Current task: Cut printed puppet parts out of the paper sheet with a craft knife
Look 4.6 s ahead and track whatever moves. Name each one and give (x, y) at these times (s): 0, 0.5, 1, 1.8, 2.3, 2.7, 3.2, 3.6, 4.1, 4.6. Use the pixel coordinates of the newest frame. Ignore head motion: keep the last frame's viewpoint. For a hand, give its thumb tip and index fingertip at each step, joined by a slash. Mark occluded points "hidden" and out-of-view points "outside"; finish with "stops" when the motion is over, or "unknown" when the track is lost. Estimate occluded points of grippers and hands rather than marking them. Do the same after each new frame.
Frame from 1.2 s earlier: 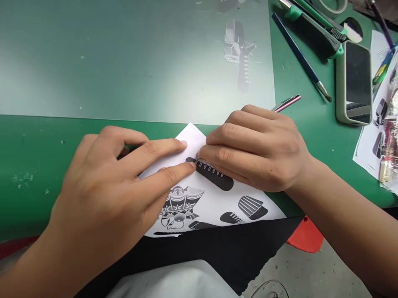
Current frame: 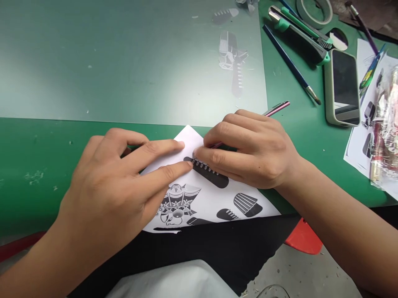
white paper sheet printed with puppet parts: (197, 189) (197, 189) (196, 191) (193, 196) (215, 219) (232, 256) (243, 257) hidden hidden (232, 224)
slim red craft knife: (244, 130) (243, 131) (244, 137) hidden hidden (357, 227) hidden hidden hidden (321, 207)
left hand: (162, 169)/(186, 165) (161, 169)/(186, 165) (165, 172)/(185, 163) (187, 187)/(191, 124) (245, 198)/(214, 179) (275, 213)/(231, 197) (271, 219)/(222, 219) unknown
right hand: (205, 148)/(200, 155) (208, 148)/(201, 155) (211, 149)/(207, 155) (259, 184)/(245, 185) (315, 196)/(268, 181) (279, 244)/(287, 236) unknown

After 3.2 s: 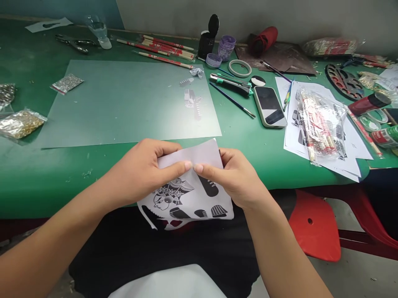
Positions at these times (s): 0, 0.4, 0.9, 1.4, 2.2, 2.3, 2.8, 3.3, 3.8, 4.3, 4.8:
white paper sheet printed with puppet parts: (185, 186) (186, 189) (189, 190) (188, 181) (178, 165) (178, 164) (176, 166) (180, 169) (181, 171) (180, 172) (180, 167)
slim red craft knife: (224, 162) (225, 161) (226, 160) (222, 164) (224, 142) (216, 144) (210, 148) (215, 150) stops
left hand: (193, 167)/(179, 175) (199, 167)/(188, 175) (200, 168)/(190, 173) (196, 143)/(189, 137) (192, 122)/(196, 122) (194, 123)/(198, 117) (191, 154)/(206, 133) (192, 156)/(208, 132) (194, 157)/(209, 139) (193, 158)/(207, 138) (197, 157)/(210, 139)
right hand: (188, 172)/(194, 168) (189, 182)/(201, 177) (192, 180)/(199, 174) (195, 158)/(198, 163) (200, 142)/(206, 142) (192, 144)/(201, 149) (188, 146)/(198, 153) (188, 154)/(198, 156) stops

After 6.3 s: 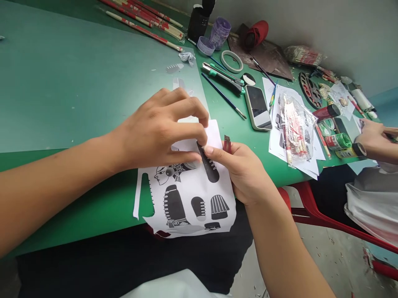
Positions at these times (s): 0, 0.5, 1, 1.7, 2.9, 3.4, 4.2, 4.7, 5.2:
white paper sheet printed with puppet parts: (187, 182) (184, 180) (187, 183) (196, 193) (208, 185) (203, 181) stops
slim red craft knife: (228, 152) (225, 154) (229, 155) (220, 151) hidden hidden (202, 163) stops
left hand: (199, 156)/(193, 147) (194, 143)/(195, 146) (201, 146)/(198, 150) (194, 151)/(201, 145) (172, 157)/(180, 154) (177, 160)/(182, 158) stops
right hand: (199, 152)/(201, 155) (196, 155)/(200, 159) (203, 146)/(199, 152) (195, 161)/(216, 168) (199, 172)/(191, 173) (188, 164)/(187, 172) (191, 166)/(185, 170) (193, 166)/(186, 169) (195, 165)/(189, 170)

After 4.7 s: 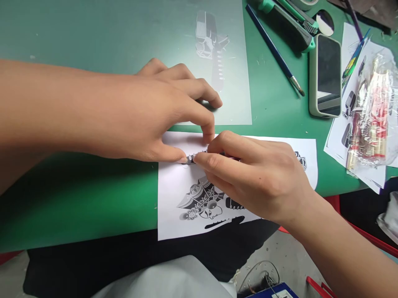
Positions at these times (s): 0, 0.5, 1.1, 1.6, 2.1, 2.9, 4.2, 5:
white paper sheet printed with puppet parts: (225, 186) (225, 186) (227, 185) (231, 186) (233, 186) (211, 189) (203, 196) (204, 196)
slim red craft knife: (229, 156) (233, 155) (244, 158) (258, 139) (262, 137) (236, 164) (237, 165) (242, 151)
left hand: (192, 153)/(201, 147) (190, 154)/(199, 145) (193, 149)/(207, 127) unknown
right hand: (213, 161)/(202, 164) (216, 160)/(206, 165) (229, 152)/(223, 156) (250, 133)/(241, 131) (252, 130)/(242, 129) (222, 154)/(213, 155) (203, 155)/(200, 167) (205, 153)/(194, 153)

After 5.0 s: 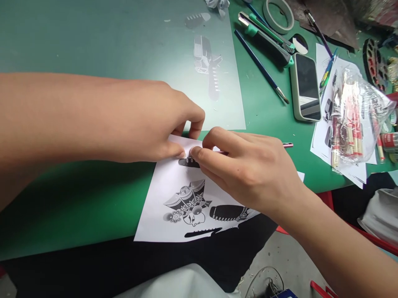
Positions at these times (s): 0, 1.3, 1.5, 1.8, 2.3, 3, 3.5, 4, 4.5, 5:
slim red craft knife: (239, 151) (242, 149) (244, 150) (247, 150) (254, 152) (217, 171) (216, 172) (233, 164) (235, 163) (230, 165)
left hand: (187, 146)/(174, 142) (183, 144)/(177, 139) (184, 144)/(178, 138) (184, 144)/(177, 140) (185, 145)/(179, 141) (183, 147)/(181, 144) (185, 148)/(179, 145) (187, 148)/(179, 143) (190, 152)/(183, 145) (185, 146)/(183, 145)
right hand: (207, 154)/(197, 155) (217, 151)/(211, 158) (219, 150)/(212, 158) (225, 150)/(215, 158) (227, 150)/(219, 157) (205, 162)/(198, 166) (204, 161)/(197, 168) (212, 162)/(199, 168) (213, 163)/(201, 167) (216, 158)/(207, 169)

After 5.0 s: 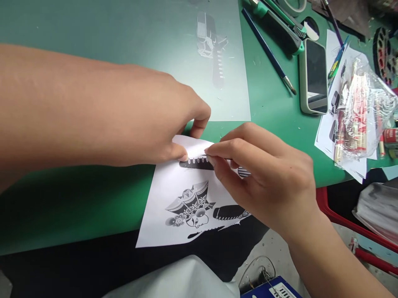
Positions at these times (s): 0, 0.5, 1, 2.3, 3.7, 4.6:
white paper sheet printed with puppet parts: (209, 195) (206, 192) (237, 175) (235, 175) (159, 187) (157, 181)
slim red craft knife: (235, 161) (238, 166) (235, 166) (215, 165) (250, 129) (243, 124)
left hand: (186, 141)/(184, 140) (191, 136)/(189, 128) (189, 137)/(181, 134) (180, 140)/(178, 136) (198, 123)/(220, 108) (195, 123)/(217, 102)
right hand: (220, 154)/(210, 166) (222, 156)/(225, 165) (223, 152)/(223, 159) (205, 154)/(203, 164) (216, 134)/(208, 142) (205, 132)/(205, 143)

